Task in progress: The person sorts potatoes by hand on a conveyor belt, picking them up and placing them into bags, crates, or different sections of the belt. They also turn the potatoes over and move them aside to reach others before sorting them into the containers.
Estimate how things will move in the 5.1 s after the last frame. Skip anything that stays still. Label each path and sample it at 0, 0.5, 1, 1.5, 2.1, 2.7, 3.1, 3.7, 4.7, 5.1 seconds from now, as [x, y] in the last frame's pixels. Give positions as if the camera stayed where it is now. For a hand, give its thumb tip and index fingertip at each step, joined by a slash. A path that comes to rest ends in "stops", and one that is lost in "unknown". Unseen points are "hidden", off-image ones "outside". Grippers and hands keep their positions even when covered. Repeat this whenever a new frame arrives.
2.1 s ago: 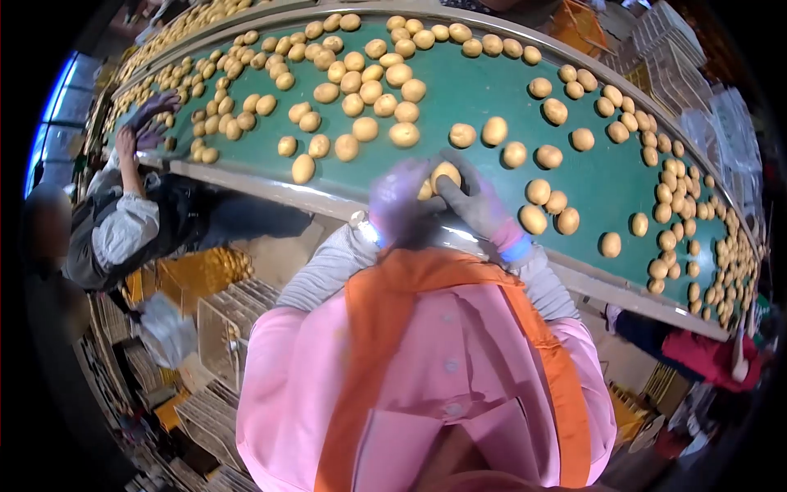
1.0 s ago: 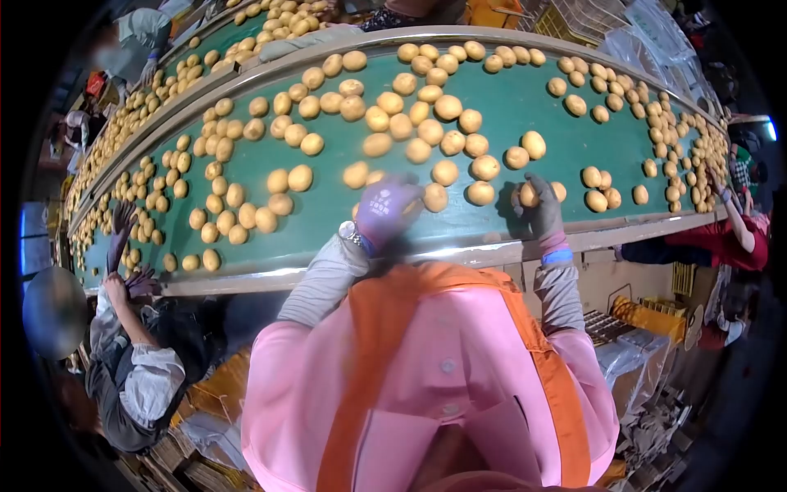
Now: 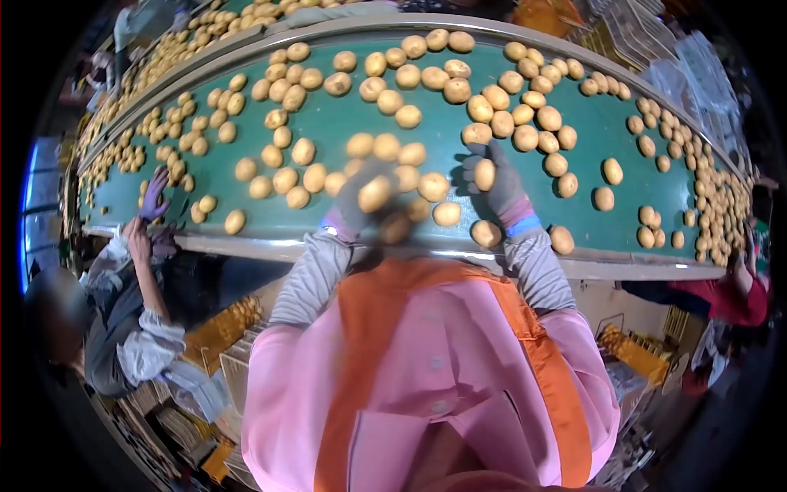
oval yellow potato: [375, 193] [294, 84] [249, 205] [199, 239] [199, 242] [176, 218] [165, 205] [164, 211] [144, 219] [147, 209]
oval yellow potato: hidden hidden hidden hidden hidden [173, 199] [160, 187] [165, 194] [145, 206] [147, 196]
round yellow potato: [484, 175] [416, 168] hidden hidden hidden hidden hidden hidden hidden hidden
left hand: [385, 183]/[387, 173] [280, 84]/[285, 67] [263, 207]/[262, 191] [200, 236]/[201, 223] [194, 228]/[198, 224] [168, 194]/[183, 189] [152, 184]/[174, 175] [154, 198]/[168, 186] [141, 205]/[148, 199] [142, 199]/[148, 188]
right hand: [492, 144]/[467, 147] [411, 175]/[420, 147] [494, 150]/[517, 140] [263, 171]/[260, 147] [251, 133]/[253, 119] [302, 100]/[324, 83] [215, 165]/[214, 151] [202, 170]/[205, 158] [243, 104]/[255, 90] [191, 144]/[196, 129]

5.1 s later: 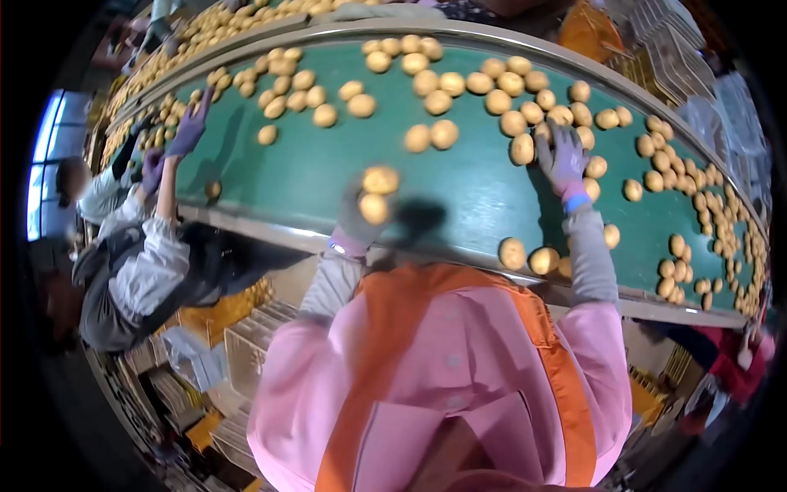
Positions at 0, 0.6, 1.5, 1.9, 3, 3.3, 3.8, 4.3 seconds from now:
oval yellow potato: [374, 208] [255, 94] [210, 254] [274, 365] hidden hidden hidden hidden
oval yellow potato: [380, 181] [248, 61] hidden hidden hidden hidden hidden hidden
left hand: [371, 184]/[377, 164] [261, 83]/[276, 66] [212, 245]/[209, 243] [263, 371]/[264, 366] [193, 192]/[195, 186] [186, 192]/[188, 186] [176, 191]/[176, 185] [166, 191]/[168, 186]
right hand: [540, 139]/[548, 121] [446, 175]/[463, 149] [311, 147]/[320, 120] [233, 181]/[225, 160] [379, 184]/[408, 183] [326, 91]/[353, 75] [257, 64]/[267, 47] [194, 115]/[194, 103]

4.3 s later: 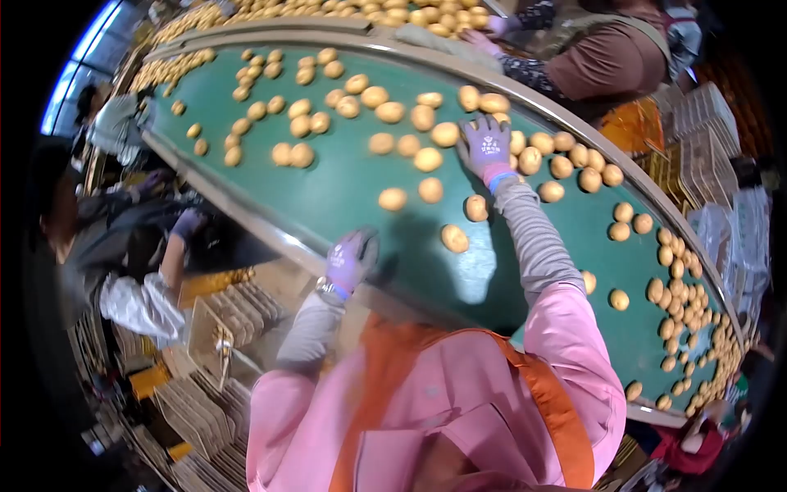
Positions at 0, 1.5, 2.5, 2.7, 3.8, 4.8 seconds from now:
round yellow potato: hidden [346, 96] [191, 219] [163, 269] hidden hidden
left hand: [372, 241]/[372, 231] [282, 165]/[292, 149] [182, 214]/[189, 209] [163, 271]/[168, 265] [228, 163]/[238, 148] [188, 87]/[199, 86]
right hand: [460, 142]/[465, 123] [335, 101]/[351, 85] [274, 129]/[284, 109] [268, 121]/[275, 102] [252, 137]/[262, 125] [210, 104]/[218, 92]

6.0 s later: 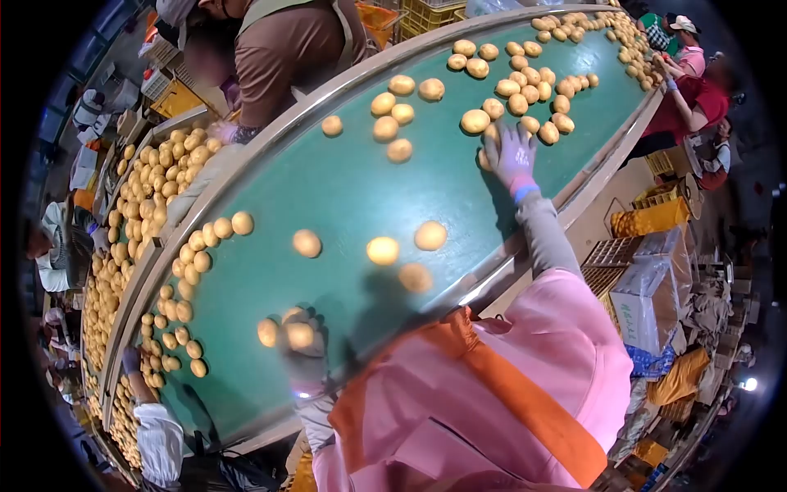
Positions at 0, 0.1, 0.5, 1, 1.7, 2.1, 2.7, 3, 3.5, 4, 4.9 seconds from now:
round yellow potato: [299, 335] [289, 342] [280, 364] [260, 353] hidden hidden hidden hidden hidden hidden hidden
oval yellow potato: hidden hidden hidden [422, 145] [252, 287] [255, 309] hidden hidden hidden hidden hidden
oval yellow potato: hidden hidden hidden hidden hidden hidden [211, 293] [203, 326] [239, 395] [343, 373] [358, 342]
round tan potato: hidden hidden hidden hidden hidden hidden [189, 288] [188, 314] [220, 377] [274, 410] [349, 310]
left hand: [278, 327]/[294, 315] [266, 334]/[278, 318] [255, 356]/[269, 346] [250, 377]/[247, 360] [226, 386]/[235, 373] [222, 392]/[225, 379] [214, 400]/[211, 388] [199, 414]/[204, 403] [212, 414]/[220, 396] [265, 398]/[271, 395] [315, 270]/[318, 265]
right hand: [488, 142]/[499, 122] [465, 161]/[470, 150] [469, 134]/[471, 125] [421, 136]/[421, 125] [242, 267]/[231, 271] [242, 297]/[238, 296] [202, 312]/[191, 291] [186, 326]/[181, 305] [220, 393]/[212, 364] [331, 373]/[318, 361] [366, 309]/[338, 298]

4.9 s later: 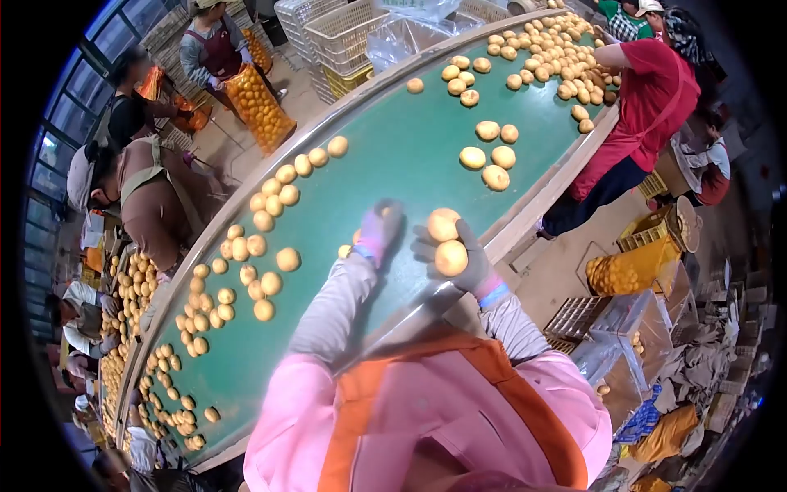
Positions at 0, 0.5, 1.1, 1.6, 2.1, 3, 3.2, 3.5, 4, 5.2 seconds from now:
oval yellow potato: [451, 258] [371, 145] hidden hidden hidden hidden hidden hidden hidden hidden
round tan potato: [444, 225] [375, 119] hidden hidden hidden hidden hidden hidden hidden hidden
left hand: [398, 206]/[397, 207] [276, 248]/[284, 242] [236, 300]/[231, 298] [318, 333]/[311, 306] [263, 364]/[257, 349] [206, 401]/[199, 393] [224, 416]/[218, 410] [253, 445]/[247, 437] [191, 436]/[187, 432] [184, 448]/[177, 443]
right hand: [463, 217]/[429, 219] [361, 132]/[370, 129] [339, 242]/[328, 225] [413, 153]/[432, 138] [253, 237]/[261, 222] [334, 270]/[355, 250] [277, 347]/[285, 327] [277, 376]/[282, 358] [201, 415]/[191, 403] [190, 411]/[190, 406]

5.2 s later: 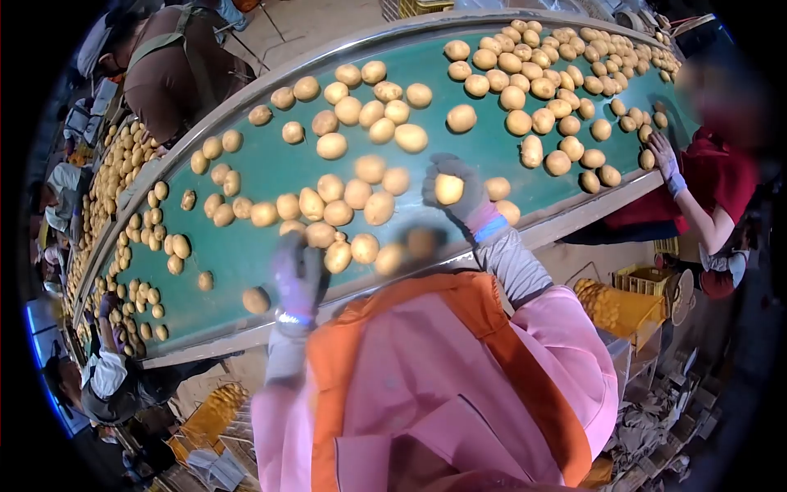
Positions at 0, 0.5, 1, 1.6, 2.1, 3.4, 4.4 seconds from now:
pale yellow potato: [449, 188] [393, 178] hidden hidden hidden hidden hidden
oval yellow potato: hidden hidden hidden [304, 198] [254, 235] hidden hidden
round tan potato: hidden hidden hidden [291, 155] [243, 196] hidden hidden
left hand: [318, 254]/[313, 238] [385, 275]/[392, 245] [243, 276]/[232, 258] [246, 286]/[239, 267] [196, 286]/[190, 275] [168, 313]/[159, 300] [146, 321]/[143, 313]
right hand: [444, 162]/[431, 158] [374, 180]/[387, 167] [329, 106]/[330, 96] [297, 192]/[296, 145] [244, 227]/[241, 198] [192, 161]/[197, 146] [177, 239]/[181, 224]

